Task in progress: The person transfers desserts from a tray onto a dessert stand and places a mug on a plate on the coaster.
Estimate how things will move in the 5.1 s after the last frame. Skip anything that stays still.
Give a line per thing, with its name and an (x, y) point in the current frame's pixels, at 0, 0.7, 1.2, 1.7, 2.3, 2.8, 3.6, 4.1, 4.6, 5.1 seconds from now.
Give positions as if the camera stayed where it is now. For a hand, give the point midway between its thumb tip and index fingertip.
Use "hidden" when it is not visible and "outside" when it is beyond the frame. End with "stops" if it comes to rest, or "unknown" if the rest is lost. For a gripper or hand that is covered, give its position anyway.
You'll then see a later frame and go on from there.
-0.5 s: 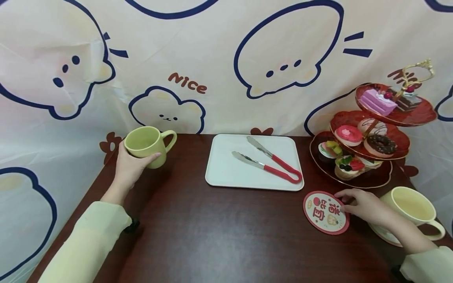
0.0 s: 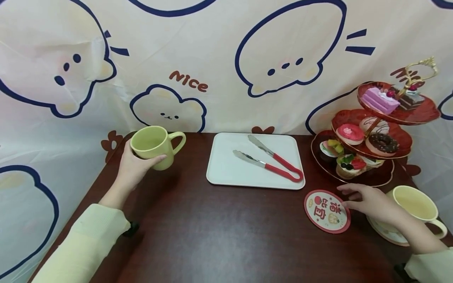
green mug: (154, 147) (167, 151) (181, 157) (198, 167) (210, 177) (223, 181) (248, 183) (258, 184) (276, 181) (304, 180)
left hand: (147, 144) (161, 149) (176, 156) (193, 168) (205, 178) (219, 181) (243, 184) (254, 184) (249, 174) (228, 164)
right hand: (334, 197) (323, 178) (307, 176) (292, 177) (275, 179) (262, 183) (266, 195) (275, 195) (295, 188) (321, 190)

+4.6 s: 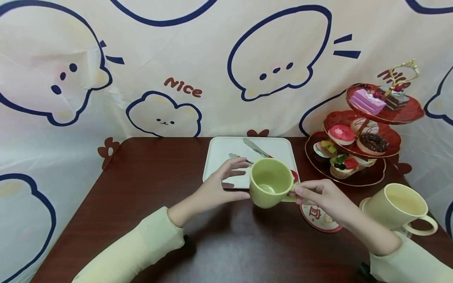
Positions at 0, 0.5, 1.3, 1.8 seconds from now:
green mug: (270, 182) (297, 181) (331, 192) (332, 194)
left hand: (243, 176) (222, 166) (201, 164) (191, 159)
right hand: (288, 189) (314, 190) (348, 209) (350, 211)

